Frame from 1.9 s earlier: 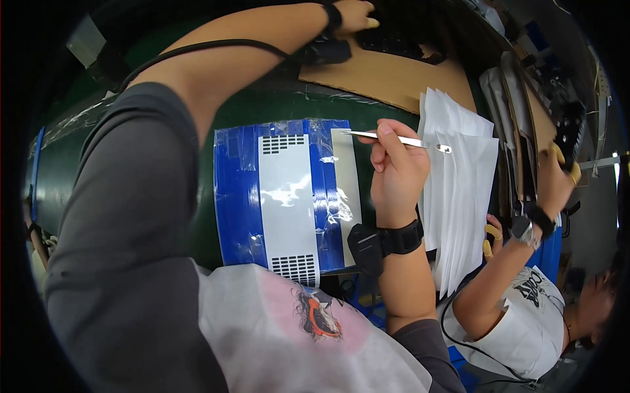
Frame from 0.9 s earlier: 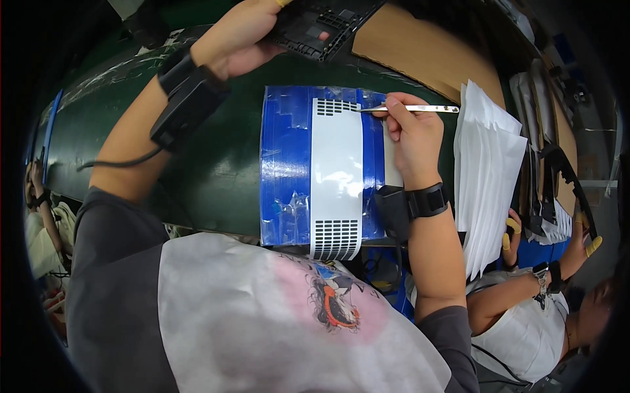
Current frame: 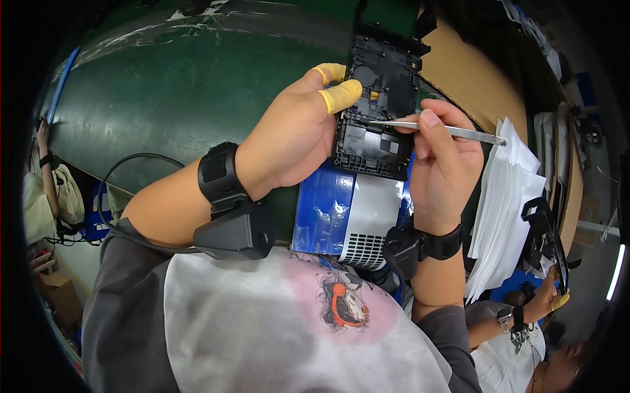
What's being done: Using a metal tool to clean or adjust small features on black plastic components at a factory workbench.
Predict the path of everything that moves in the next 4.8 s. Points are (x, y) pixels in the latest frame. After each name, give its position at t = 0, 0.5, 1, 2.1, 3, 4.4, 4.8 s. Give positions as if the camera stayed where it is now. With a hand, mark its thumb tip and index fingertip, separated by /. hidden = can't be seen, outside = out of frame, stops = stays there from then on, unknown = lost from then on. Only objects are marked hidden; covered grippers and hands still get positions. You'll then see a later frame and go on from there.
metal tweezers: (440, 130) (434, 134) (444, 130) (452, 126) (436, 119) (474, 143) (455, 134)
black plastic housing: (380, 90) (374, 103) (365, 93) (368, 99) (359, 98) outside hidden
black plastic housing: hidden hidden hidden hidden hidden (475, 85) (452, 73)
left hand: (357, 79)/(369, 73) (358, 81)/(367, 71) (352, 120)/(348, 60) (351, 135)/(362, 67) (362, 112)/(363, 66) (454, 65)/(443, 43) (440, 50)/(431, 51)
right hand: (426, 116)/(426, 100) (425, 121)/(422, 104) (441, 116)/(437, 103) (452, 111)/(448, 94) (419, 104)/(420, 89) (464, 129)/(462, 121) (440, 121)/(435, 114)

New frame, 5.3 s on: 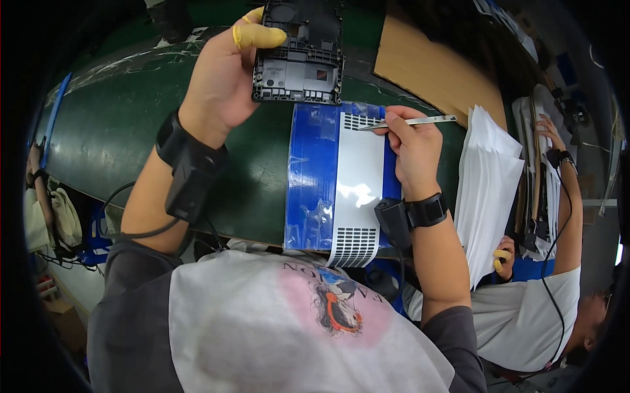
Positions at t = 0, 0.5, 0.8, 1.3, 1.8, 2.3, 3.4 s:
metal tweezers: (408, 122) (415, 121) (402, 122) (396, 130) (394, 131) (428, 115) (412, 122)
black plastic housing: (302, 34) (300, 71) (315, 85) (322, 91) (321, 94) (293, 58) (297, 80)
left hand: (277, 29)/(299, 10) (307, 87)/(311, 66) (319, 89)/(329, 74) (326, 98)/(334, 80) (327, 99)/(334, 80) (307, 93)/(309, 38) (294, 100)/(307, 57)
right hand: (390, 115)/(388, 108) (402, 112)/(399, 104) (394, 111)/(390, 97) (387, 119)/(386, 107) (386, 121)/(383, 107) (421, 105)/(415, 95) (398, 113)/(397, 106)

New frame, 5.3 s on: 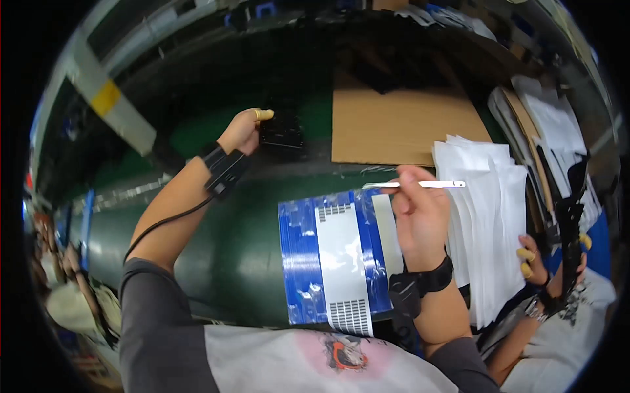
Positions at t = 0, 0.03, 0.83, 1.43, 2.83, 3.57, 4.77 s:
metal tweezers: (414, 185) (411, 186) (391, 180) (389, 185) (348, 225) (368, 194) (345, 213)
black plastic housing: (282, 126) (284, 120) (270, 121) hidden hidden hidden hidden
black plastic housing: (373, 71) (373, 71) (353, 113) (221, 224) (226, 252) (190, 254) (218, 264)
left hand: (267, 117)/(270, 115) (264, 109)/(264, 108) (351, 102)/(323, 91) (246, 144)/(259, 138) (292, 222)/(291, 187) (236, 180)/(244, 163) (273, 203)/(289, 186)
right hand: (407, 174)/(401, 167) (400, 177)/(395, 169) (376, 175)/(373, 173) (369, 186)/(369, 178) (335, 222)/(335, 208) (353, 193)/(351, 188) (333, 207)/(331, 194)

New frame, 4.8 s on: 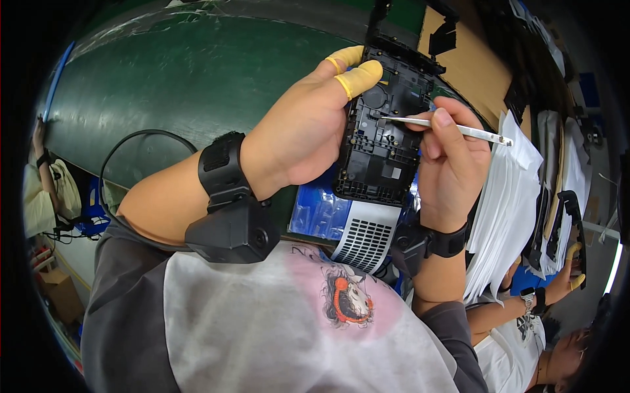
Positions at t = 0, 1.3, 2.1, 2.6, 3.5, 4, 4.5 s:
metal tweezers: (447, 127) (446, 139) (442, 135) (450, 145) (447, 138) (444, 138) (453, 130)
black plastic housing: (388, 116) (382, 96) (380, 100) (381, 101) (385, 95) (383, 96) (383, 91)
left hand: (376, 62)/(389, 55) (374, 76)/(380, 49) (379, 80)/(378, 51) (377, 83)/(378, 58) (375, 69)/(385, 45) (373, 72)/(381, 42) (373, 112)/(375, 42)
right hand: (441, 112)/(436, 96) (437, 125)/(434, 106) (431, 120)/(426, 104) (434, 128)/(435, 113) (445, 123)/(441, 106) (439, 123)/(435, 106) (454, 116)/(449, 100)

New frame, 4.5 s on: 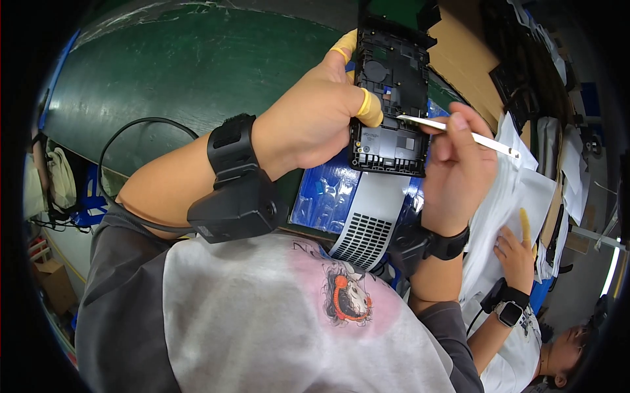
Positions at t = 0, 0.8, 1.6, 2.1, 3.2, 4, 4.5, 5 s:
metal tweezers: (459, 132) (507, 159) (515, 150) (458, 123) (444, 130) (441, 132) (451, 114) (448, 114)
black plastic housing: (393, 90) outside hidden hidden hidden hidden hidden hidden
black plastic housing: hidden (513, 89) (451, 99) (369, 40) (389, 87) (384, 90) (347, 37) (345, 55)
left hand: (384, 109)/(387, 43) (499, 81)/(506, 74) (447, 79)/(430, 62) (356, 9)/(364, 11) (371, 53)/(385, 58) (379, 85)/(380, 56) outside (330, 22)/(345, 21)
right hand: (461, 118)/(456, 103) (503, 140)/(501, 132) (517, 136)/(512, 128) (446, 109)/(443, 104) (440, 118)/(435, 103) (432, 118)/(431, 102) (438, 101)/(436, 94) (439, 101)/(437, 93)

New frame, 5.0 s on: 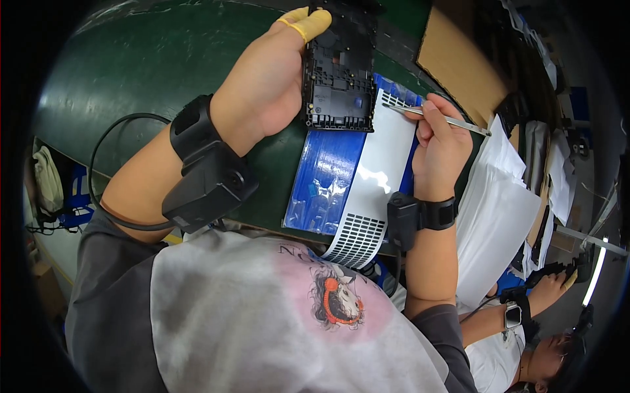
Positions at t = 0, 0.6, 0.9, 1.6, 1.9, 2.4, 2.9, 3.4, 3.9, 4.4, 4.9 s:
metal tweezers: (440, 117) (438, 139) (439, 136) (436, 135) (493, 146) (510, 174) (513, 182) (458, 122) (452, 125) (458, 138) (440, 140)
black plastic housing: (341, 57) (380, 117) (382, 116) (374, 115) (383, 95) hidden hidden hidden hidden hidden hidden
black plastic housing: (518, 114) (518, 114) (518, 114) (518, 114) (518, 114) (518, 114) (493, 66) (479, 80) (402, 50) (392, 93) (393, 101)
left hand: (326, 21)/(341, 20) (369, 70)/(383, 69) (371, 69)/(384, 67) (374, 96)/(373, 69) (370, 99)/(380, 60) (467, 17)/(474, 5) (461, 32)/(460, 32) (374, 21)/(393, 2) (326, 2)/(334, 10) (373, 52)/(381, 53) (373, 53)/(382, 57)
right hand: (432, 104)/(430, 95) (431, 124)/(432, 108) (434, 122)/(432, 107) (424, 120)/(423, 103) (497, 133)/(489, 121) (514, 161)/(512, 153) (521, 171)/(519, 162) (444, 108)/(443, 104) (442, 113)/(442, 107) (454, 124)/(452, 109) (432, 127)/(428, 110)

